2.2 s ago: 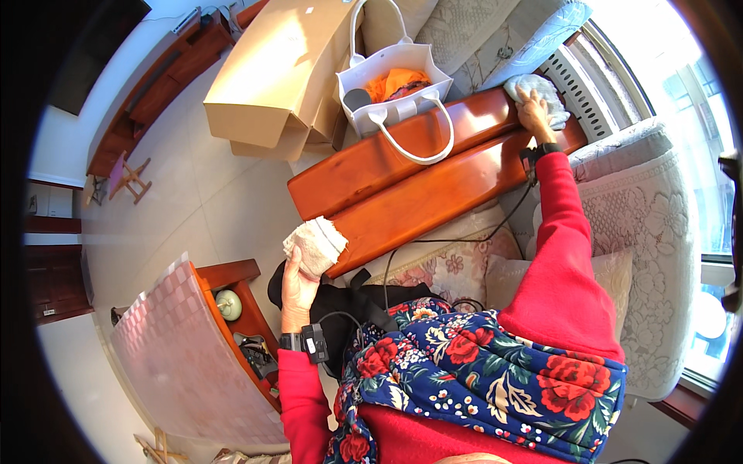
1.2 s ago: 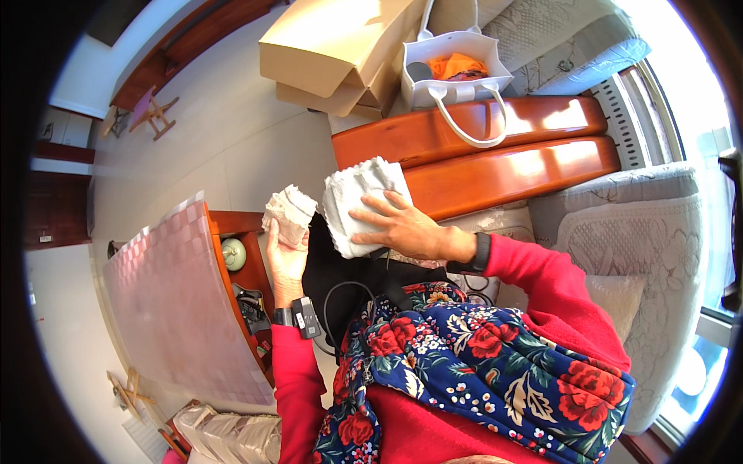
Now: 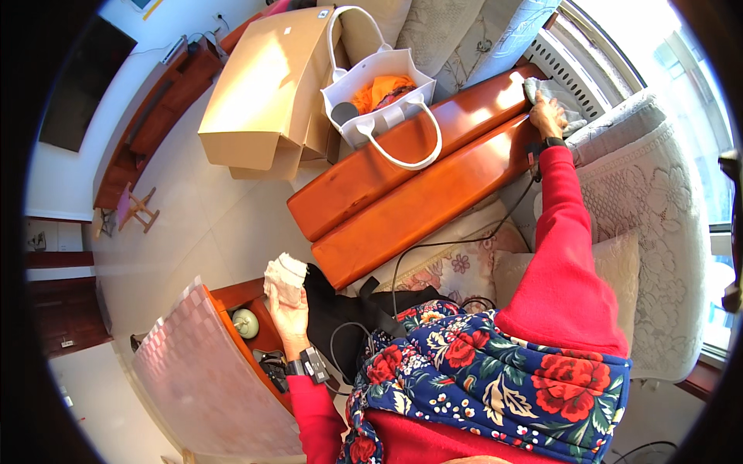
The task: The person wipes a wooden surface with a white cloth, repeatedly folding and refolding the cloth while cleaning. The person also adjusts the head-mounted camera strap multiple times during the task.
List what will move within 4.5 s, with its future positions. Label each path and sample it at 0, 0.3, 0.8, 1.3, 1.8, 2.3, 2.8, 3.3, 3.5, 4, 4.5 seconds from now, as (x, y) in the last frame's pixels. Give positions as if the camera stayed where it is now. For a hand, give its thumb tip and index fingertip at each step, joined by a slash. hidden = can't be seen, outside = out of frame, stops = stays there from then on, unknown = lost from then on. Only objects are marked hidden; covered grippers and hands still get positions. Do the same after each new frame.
white scallop-edged cloth: (554, 104) (502, 122) (378, 188) (310, 244) (352, 221) (346, 224) (344, 222) (346, 217) (347, 216) (344, 221) (351, 215)
folded beige rag: (286, 277) (288, 266) (281, 279) (272, 283) (279, 276) (291, 277) (294, 278) (295, 278) (295, 278) (295, 280) (301, 271)
left hand: (270, 287)/(273, 273) (271, 275)/(276, 261) (262, 292)/(266, 275) (255, 295)/(258, 280) (261, 289)/(265, 274) (273, 285)/(277, 271) (276, 285)/(279, 272) (277, 285)/(283, 273) (276, 287)/(283, 274) (277, 287)/(281, 275) (282, 279)/(289, 264)
right hand: (535, 107)/(537, 93) (490, 134)/(480, 118) (376, 208)/(372, 205) (314, 239)/(308, 237) (373, 197)/(368, 192) (377, 248)/(351, 228) (364, 225)/(353, 223) (365, 249)/(343, 243) (369, 248)/(346, 244) (361, 243)/(349, 238) (380, 201)/(376, 169)

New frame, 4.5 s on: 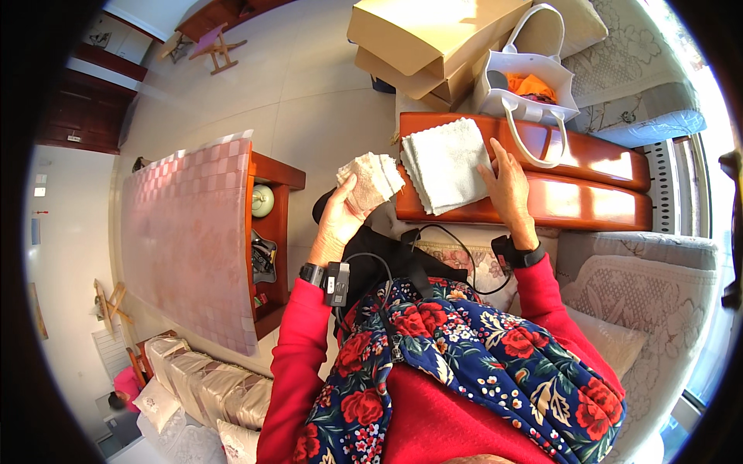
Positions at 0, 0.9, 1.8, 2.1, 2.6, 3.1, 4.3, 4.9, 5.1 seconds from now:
white scallop-edged cloth: (447, 165) (468, 154) (469, 165) (467, 167) (493, 124) (467, 145) (609, 186) (552, 170) (608, 174)
folded beige rag: (370, 181) (364, 185) (363, 186) (363, 187) (360, 187) (360, 186) (359, 188) (391, 185) (403, 192)
left hand: (350, 176)/(361, 169) (345, 180)/(354, 172) (344, 180)/(353, 173) (343, 182)/(352, 175) (340, 183)/(349, 176) (340, 182)/(350, 175) (340, 182)/(350, 174) (375, 180)/(386, 169) (388, 186)/(401, 175)
right hand: (479, 170)/(493, 143) (497, 152)/(504, 118) (499, 156)/(510, 145) (499, 158)/(496, 155) (506, 140)/(508, 127) (457, 177)/(452, 143) (589, 190)/(600, 175) (541, 198)/(538, 171) (589, 180)/(601, 166)

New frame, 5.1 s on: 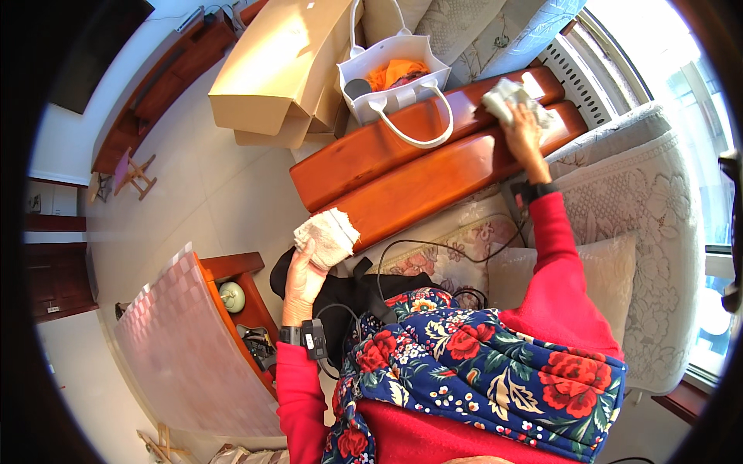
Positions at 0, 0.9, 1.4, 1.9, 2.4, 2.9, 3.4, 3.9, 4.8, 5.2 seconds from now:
white scallop-edged cloth: (515, 106) (542, 89) (457, 116) (360, 166) (349, 208) (419, 157) (402, 191) (492, 130) (513, 124) (475, 144)
folded beige rag: (327, 237) (329, 240) (330, 237) (292, 246) (275, 250) (273, 241) (287, 233) (322, 217) (343, 211) (345, 213)
left hand: (309, 240)/(319, 222) (310, 241)/(319, 227) (310, 242)/(319, 224) (275, 258)/(280, 240) (261, 257)/(265, 246) (259, 251)/(262, 241) (269, 240)/(277, 229) (305, 218)/(319, 200) (330, 207)/(340, 192) (330, 210)/(339, 196)
right hand: (500, 122)/(505, 102) (523, 97)/(527, 79) (449, 148)/(439, 121) (373, 198)/(341, 183) (377, 223)/(339, 228) (437, 187)/(405, 169) (433, 212)/(397, 209) (487, 152)/(481, 130) (502, 142)/(503, 120) (471, 176)/(461, 147)

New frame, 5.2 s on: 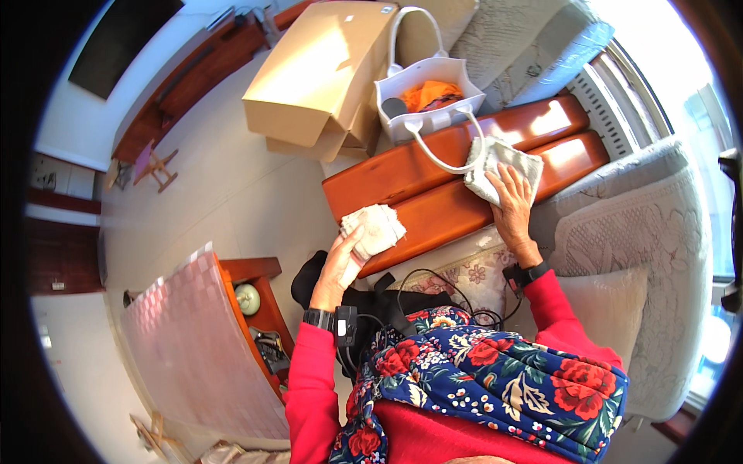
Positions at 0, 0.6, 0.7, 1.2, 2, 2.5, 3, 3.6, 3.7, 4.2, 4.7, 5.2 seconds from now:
white scallop-edged cloth: (503, 171) (552, 130) (541, 139) (564, 124) (488, 153) (406, 195) (424, 190) (535, 145) (524, 149) (435, 180) (362, 225) (526, 157)
folded beige rag: (374, 230) (373, 230) (372, 231) (373, 231) (371, 231) (352, 230) (357, 230) (356, 230) (355, 229) (344, 230) (313, 236) (363, 227)
left hand: (360, 226)/(368, 212) (359, 228)/(368, 214) (359, 227)/(367, 215) (359, 228)/(368, 214) (354, 229)/(364, 215) (331, 226)/(345, 213) (330, 227)/(347, 216) (325, 227)/(345, 215) (324, 227)/(345, 214) (315, 231)/(333, 215) (295, 240)/(305, 227) (344, 229)/(358, 212)
right hand: (497, 201)/(490, 173) (529, 140)/(539, 123) (521, 151)/(528, 130) (542, 127)/(549, 110) (476, 183)/(468, 156) (408, 226)/(387, 211) (433, 212)/(416, 200) (527, 158)/(528, 145) (518, 163)/(518, 149) (431, 202)/(428, 193) (373, 262)/(351, 250) (517, 184)/(519, 158)

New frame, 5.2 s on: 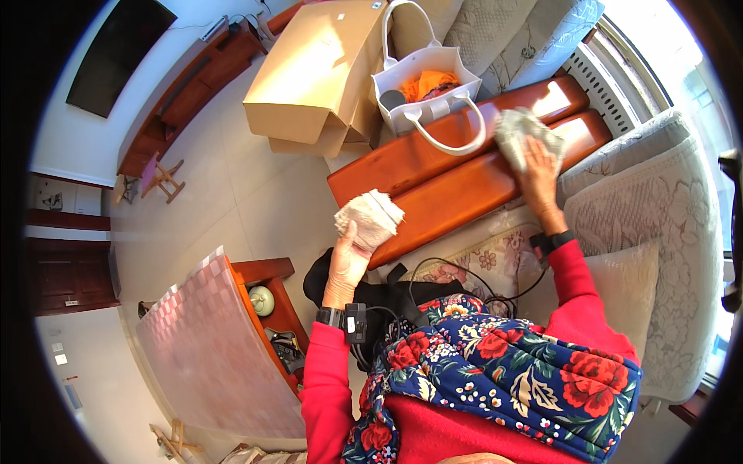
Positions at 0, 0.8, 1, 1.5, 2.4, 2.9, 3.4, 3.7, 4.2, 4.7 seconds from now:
white scallop-edged cloth: (528, 139) (532, 133) (553, 116) (577, 97) (571, 88) (567, 87) (565, 92) (558, 93) (545, 97) (532, 102)
folded beige rag: (369, 219) (382, 221) stops
left hand: (351, 221)/(364, 205) (371, 216)/(382, 203) (372, 217)/(383, 206) (371, 218)/(384, 208) (370, 223)/(380, 214) (367, 222)/(377, 212) (368, 223)/(375, 211) (366, 223)/(372, 212) stops
right hand: (522, 167)/(521, 141) (524, 149)/(525, 127) (540, 126)/(546, 109) (565, 103)/(570, 90) (565, 94)/(569, 81) (561, 96)/(565, 82) (544, 104)/(549, 87) (534, 106)/(540, 88) (518, 111)/(525, 91) (504, 113)/(511, 97)

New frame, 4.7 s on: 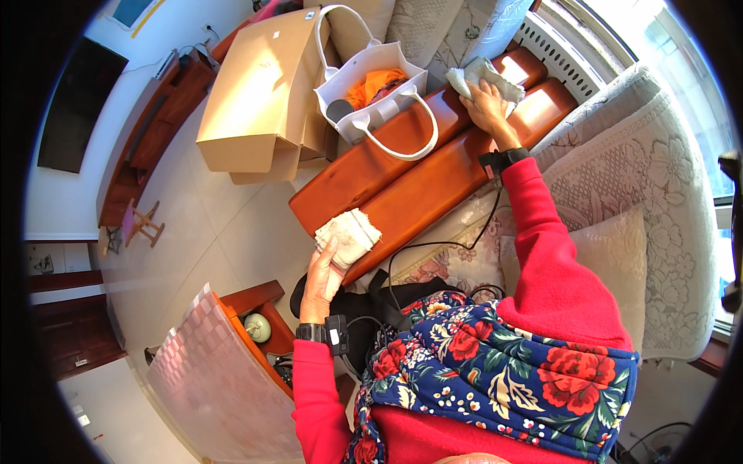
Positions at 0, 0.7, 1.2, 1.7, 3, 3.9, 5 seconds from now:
white scallop-edged cloth: (484, 84) (465, 109) stops
right hand: (459, 99)/(464, 81) (502, 41)/(475, 32) (340, 32)/outside (675, 267)/(718, 176) (654, 103)/(678, 126) (355, 20)/(336, 27) (366, 14)/(311, 47)

